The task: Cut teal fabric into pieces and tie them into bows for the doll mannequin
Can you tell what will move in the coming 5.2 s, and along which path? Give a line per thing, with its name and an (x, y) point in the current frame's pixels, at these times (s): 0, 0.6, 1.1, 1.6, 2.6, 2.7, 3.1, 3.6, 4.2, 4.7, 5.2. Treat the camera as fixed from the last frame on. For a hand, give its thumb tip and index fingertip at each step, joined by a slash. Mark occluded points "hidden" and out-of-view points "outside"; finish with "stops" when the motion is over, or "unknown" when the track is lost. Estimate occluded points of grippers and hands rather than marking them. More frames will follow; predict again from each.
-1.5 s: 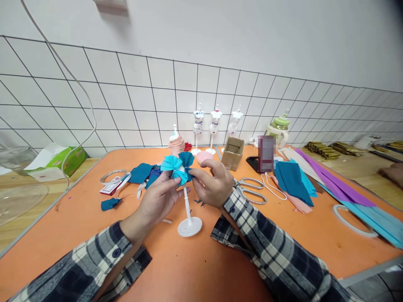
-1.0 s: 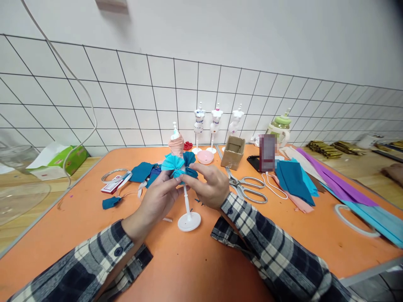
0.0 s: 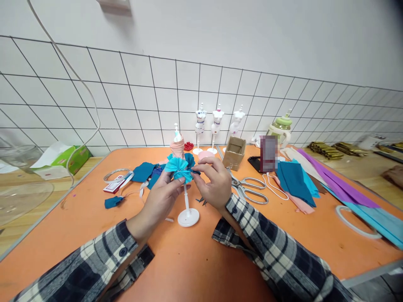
doll mannequin in pink dress with teal bows: (181, 167) (180, 166) (180, 169) (180, 167) (188, 172) (187, 172) (181, 168) (182, 169) (177, 167) (185, 169) (184, 169)
left hand: (188, 177)/(184, 166) (186, 178)/(182, 168) (184, 175)/(182, 169) (187, 180)/(185, 173) (188, 186)/(187, 179) (187, 185)/(187, 178) (185, 180)/(181, 174) (186, 182)/(182, 170) (173, 177)/(172, 170) (172, 177)/(178, 165) (193, 183)/(179, 165)
right hand: (195, 173)/(191, 171) (190, 178)/(186, 176) (198, 186)/(192, 186) (185, 180)/(185, 182) (193, 174)/(199, 163) (199, 170)/(200, 162) (189, 185)/(183, 178) (191, 188)/(185, 180) (189, 201)/(184, 192) (185, 200)/(183, 199) (184, 200)/(189, 198)

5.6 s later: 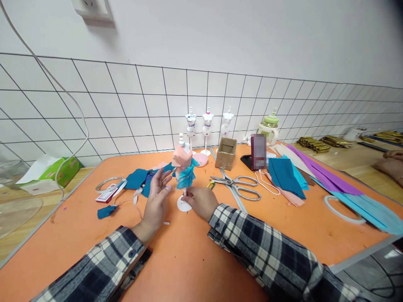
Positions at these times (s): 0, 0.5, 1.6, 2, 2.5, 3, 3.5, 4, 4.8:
doll mannequin in pink dress with teal bows: (183, 171) (183, 169) (185, 154) stops
teal fabric piece: hidden (152, 191) (155, 189) (154, 188) (193, 211) (192, 212) (183, 207) (183, 203) (186, 207)
yellow thread snips: (210, 186) (210, 186) (203, 201) (204, 201) (206, 193) (208, 193) (212, 194) stops
left hand: (170, 184)/(165, 169) (187, 192)/(189, 190) (150, 195)/(154, 188) (150, 190)/(151, 189) (193, 231)/(196, 229) (194, 222)/(198, 206) (178, 206)/(185, 195) (184, 228)/(183, 233) (184, 224)/(183, 229)
right hand: (182, 198)/(185, 197) (190, 207)/(186, 196) (205, 202)/(200, 199) (203, 204)/(200, 197) (206, 196)/(206, 192) (207, 194)/(205, 187) (190, 236)/(188, 230) (194, 224)/(195, 217) (194, 218)/(194, 219)

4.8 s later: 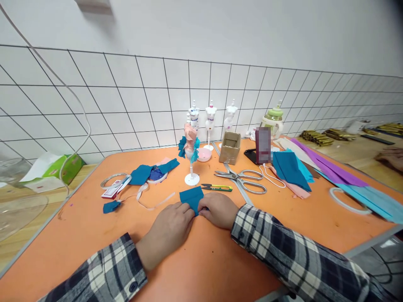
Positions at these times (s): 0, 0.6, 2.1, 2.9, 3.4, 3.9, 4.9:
teal fabric piece: (192, 200) (193, 199) (193, 196) (194, 199) (195, 201) (196, 203) (196, 208)
left hand: (191, 217)/(190, 222) (193, 212)/(192, 219) (190, 212)/(193, 217) (190, 213)/(192, 217) (191, 212)/(192, 217) (191, 212)/(191, 216) (191, 210)/(194, 211)
right hand: (201, 212)/(200, 213) (199, 210)/(200, 212) (201, 211)/(195, 192) (202, 209)/(202, 209) stops

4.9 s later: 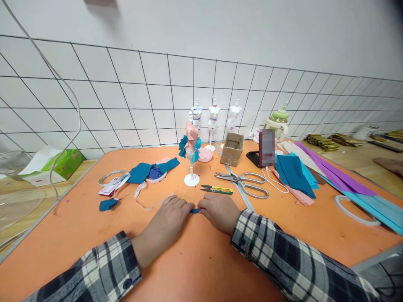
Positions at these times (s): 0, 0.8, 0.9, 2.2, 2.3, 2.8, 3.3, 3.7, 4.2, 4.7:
teal fabric piece: (195, 211) (193, 217) (194, 216) (193, 200) (193, 200) (191, 195) (192, 196) (195, 194) (198, 194) (200, 196)
left hand: (189, 212)/(193, 213) (194, 218)/(196, 213) (192, 216)/(193, 218) (190, 206)/(189, 209) (190, 205)/(188, 208) (187, 201)/(186, 203) (188, 203)/(187, 205) (194, 200)/(191, 205) (195, 203)/(194, 206) (193, 202)/(196, 207)
right hand: (200, 209)/(201, 211) (197, 215)/(198, 216) (197, 215)/(200, 218) (249, 171)/(248, 172) (246, 173)/(247, 176) (245, 178)/(244, 178) (250, 175)/(250, 178) (199, 200)/(198, 203) (194, 200)/(197, 203) (194, 201)/(198, 204)

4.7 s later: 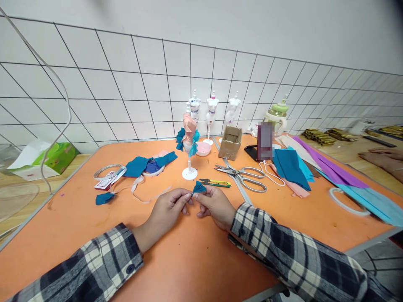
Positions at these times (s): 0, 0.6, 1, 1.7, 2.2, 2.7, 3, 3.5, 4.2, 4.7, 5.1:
teal fabric piece: (197, 190) (187, 188) (195, 202) (197, 221) (199, 220) (201, 216) (201, 212) (201, 241) (204, 206) (196, 200) (196, 193)
thin twist tie: (191, 195) (190, 197) (189, 198) (192, 214) (194, 215) (196, 209) (196, 216) (197, 229) (195, 207) (194, 199) (192, 199)
left hand: (190, 195)/(194, 200) (182, 187)/(184, 192) (186, 196)/(190, 202) (183, 215)/(195, 221) (189, 217)/(193, 221) (188, 211)/(192, 210) (184, 212)/(193, 212) (190, 235)/(194, 239) (192, 210)/(195, 210) (193, 200)/(192, 202) (194, 200)/(195, 203)
right hand: (191, 194)/(195, 197) (194, 193)/(192, 193) (192, 208)/(189, 209) (193, 216)/(193, 219) (195, 211)/(196, 217) (195, 210)/(200, 209) (196, 207)/(196, 208) (197, 229)/(194, 227) (197, 205)/(197, 206) (196, 198)/(196, 198) (196, 199)/(196, 200)

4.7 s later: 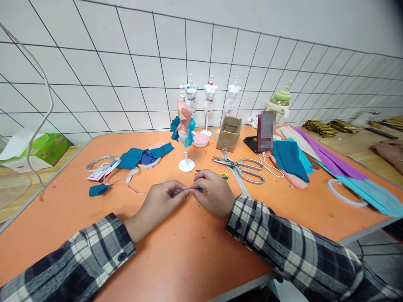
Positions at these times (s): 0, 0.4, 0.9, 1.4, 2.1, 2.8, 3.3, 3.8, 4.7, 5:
teal fabric piece: (191, 191) (192, 185) (184, 188) (187, 189) (191, 189) (188, 188) (186, 181) (182, 183) (183, 189) (185, 201)
left hand: (189, 191)/(188, 194) (190, 191)/(191, 195) (183, 187)/(184, 186) (185, 187)/(187, 191) (187, 196)/(191, 188) (188, 183)/(187, 180) (189, 184)/(188, 184) (190, 183)/(190, 181) (188, 190)/(190, 189) (193, 201)/(193, 203)
right hand: (191, 189)/(191, 190) (191, 190)/(191, 192) (195, 193)/(185, 193) (192, 195)/(188, 172) (203, 191)/(188, 180) (191, 187)/(193, 185) (193, 181)/(197, 180) (192, 185)/(195, 186) (194, 193)/(197, 194) (194, 192)/(190, 183)

